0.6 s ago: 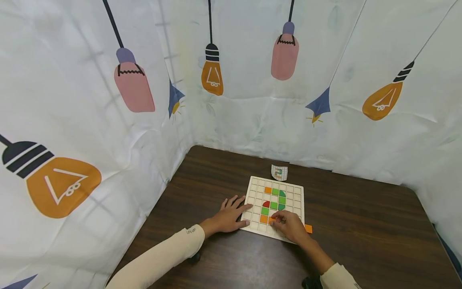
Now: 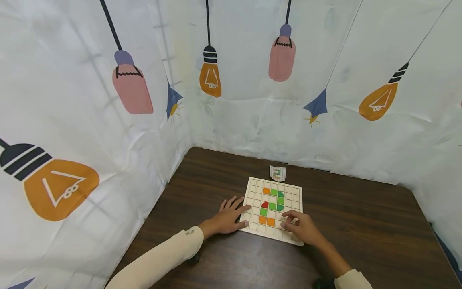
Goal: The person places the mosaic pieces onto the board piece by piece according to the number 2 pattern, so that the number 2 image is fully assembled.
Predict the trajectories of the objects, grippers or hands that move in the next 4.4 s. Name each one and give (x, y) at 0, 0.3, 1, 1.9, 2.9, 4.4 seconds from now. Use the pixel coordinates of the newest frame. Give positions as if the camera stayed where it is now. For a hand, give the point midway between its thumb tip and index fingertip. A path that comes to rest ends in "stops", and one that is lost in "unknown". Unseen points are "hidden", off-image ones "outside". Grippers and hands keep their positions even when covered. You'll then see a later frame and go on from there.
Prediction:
orange square mosaic tile: hidden hidden (307, 229) (307, 228) (309, 228) (281, 223)
right hand: (275, 223) (290, 227) (302, 231) (301, 232) (300, 229) (274, 227)

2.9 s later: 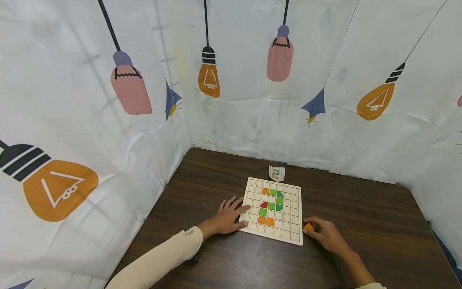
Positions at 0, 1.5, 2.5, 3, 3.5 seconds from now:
orange square mosaic tile: (308, 228) (280, 222) stops
right hand: (299, 229) (273, 227) (272, 227) (282, 218) unknown

